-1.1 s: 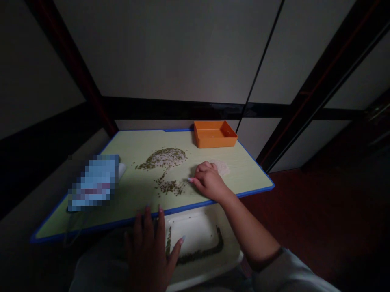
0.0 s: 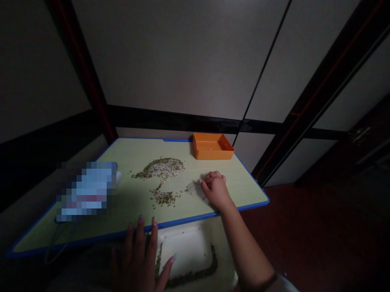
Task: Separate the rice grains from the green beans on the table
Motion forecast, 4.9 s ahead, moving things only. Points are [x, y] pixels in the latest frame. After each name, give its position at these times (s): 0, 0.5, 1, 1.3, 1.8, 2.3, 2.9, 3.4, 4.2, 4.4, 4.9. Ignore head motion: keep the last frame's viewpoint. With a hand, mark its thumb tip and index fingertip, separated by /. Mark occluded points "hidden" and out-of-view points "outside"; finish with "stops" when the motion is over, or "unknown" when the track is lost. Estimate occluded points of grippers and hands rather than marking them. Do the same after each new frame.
clear plastic protractor: [199, 188] [200, 186] [192, 187] [187, 184] [176, 187] [174, 189] [189, 190] [195, 191] [189, 193] stops
left hand: [163, 252]/[157, 224] [164, 253]/[156, 225] [165, 253]/[157, 224] [166, 251]/[157, 223] [168, 252]/[159, 225] [170, 251]/[160, 224] [173, 251]/[160, 223] stops
right hand: [200, 181]/[202, 190] [204, 179]/[206, 186] [197, 181]/[199, 186] [191, 178]/[195, 183] [180, 180]/[185, 182] [178, 182]/[180, 186] [197, 181]/[197, 186] [201, 184]/[201, 187] [194, 186]/[196, 189] stops

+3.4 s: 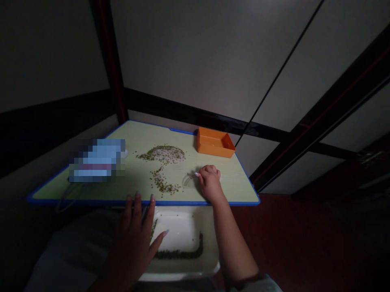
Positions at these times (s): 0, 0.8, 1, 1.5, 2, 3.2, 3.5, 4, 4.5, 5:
clear plastic protractor: [191, 180] [185, 181] [186, 181] [186, 182] [185, 182] [183, 184] [183, 183] [182, 184] stops
right hand: [197, 175]/[197, 178] [191, 175]/[192, 178] [192, 175]/[192, 178] [191, 176]/[193, 180] [192, 177]/[192, 181] [189, 178]/[190, 182] [189, 177]/[190, 180] [188, 178]/[189, 181] [187, 178]/[189, 183] [185, 178]/[187, 182]

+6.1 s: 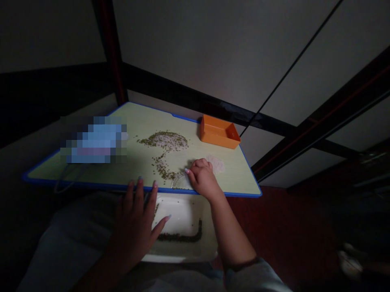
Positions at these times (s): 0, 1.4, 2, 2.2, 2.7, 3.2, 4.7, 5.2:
clear plastic protractor: [180, 178] [180, 172] [176, 171] [174, 172] [172, 178] [173, 179] [194, 167] [205, 163]
right hand: [187, 171]/[189, 177] [183, 168]/[186, 173] [179, 167]/[182, 171] [178, 168]/[181, 172] [178, 171]/[180, 175] [178, 171]/[181, 176] [200, 163]/[200, 168] [216, 160]/[213, 165]

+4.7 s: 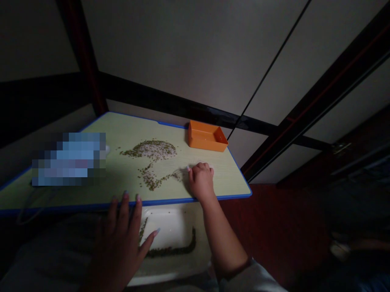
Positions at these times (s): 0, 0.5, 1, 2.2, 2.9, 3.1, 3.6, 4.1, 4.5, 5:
clear plastic protractor: [184, 174] [195, 169] [198, 175] [193, 175] [194, 175] [195, 177] [194, 175] [193, 175] stops
right hand: [189, 170]/[190, 175] [205, 165]/[203, 171] [205, 171]/[204, 175] [201, 169]/[200, 175] [203, 170]/[201, 176] [204, 172]/[203, 178] [202, 170]/[201, 176] [201, 170]/[200, 175] stops

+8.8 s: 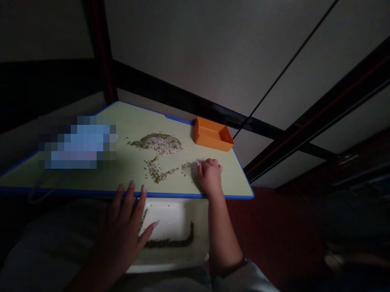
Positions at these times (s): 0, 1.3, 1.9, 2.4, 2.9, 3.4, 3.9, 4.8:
clear plastic protractor: [192, 167] [187, 163] [186, 165] [185, 162] [186, 165] stops
right hand: [199, 164]/[199, 169] [195, 159]/[195, 165] [194, 161]/[196, 166] [191, 158]/[194, 163] [193, 160]/[194, 165] stops

